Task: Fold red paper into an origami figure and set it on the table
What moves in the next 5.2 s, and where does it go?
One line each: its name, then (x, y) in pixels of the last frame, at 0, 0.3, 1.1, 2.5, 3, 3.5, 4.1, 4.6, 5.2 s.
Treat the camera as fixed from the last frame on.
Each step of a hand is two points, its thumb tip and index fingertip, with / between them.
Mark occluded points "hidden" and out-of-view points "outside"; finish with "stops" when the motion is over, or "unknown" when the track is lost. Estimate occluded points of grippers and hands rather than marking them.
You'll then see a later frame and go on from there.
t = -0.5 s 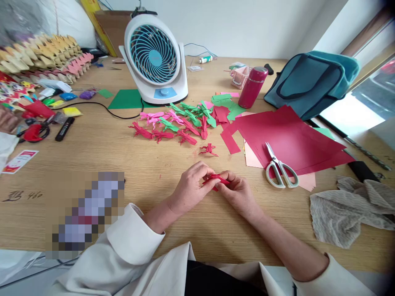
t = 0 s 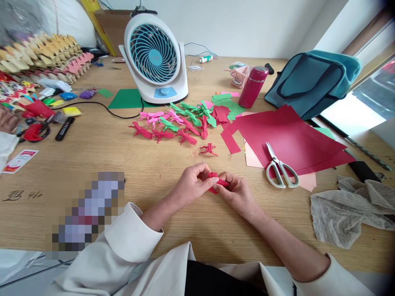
left hand: (219, 179)/(210, 182) (220, 183)/(217, 186) (221, 185)/(220, 187) (219, 180)/(213, 185) (214, 170)/(213, 181) (217, 176)/(209, 181) (218, 176)/(212, 179) (216, 175)/(212, 175) (218, 179)/(214, 178)
right hand: (212, 186)/(216, 189) (216, 185)/(215, 184) (218, 185)/(217, 187) (212, 184)/(217, 190) (212, 183)/(219, 189) (213, 183)/(220, 189) (212, 183)/(218, 189) (214, 182)/(219, 187) (221, 180)/(223, 184)

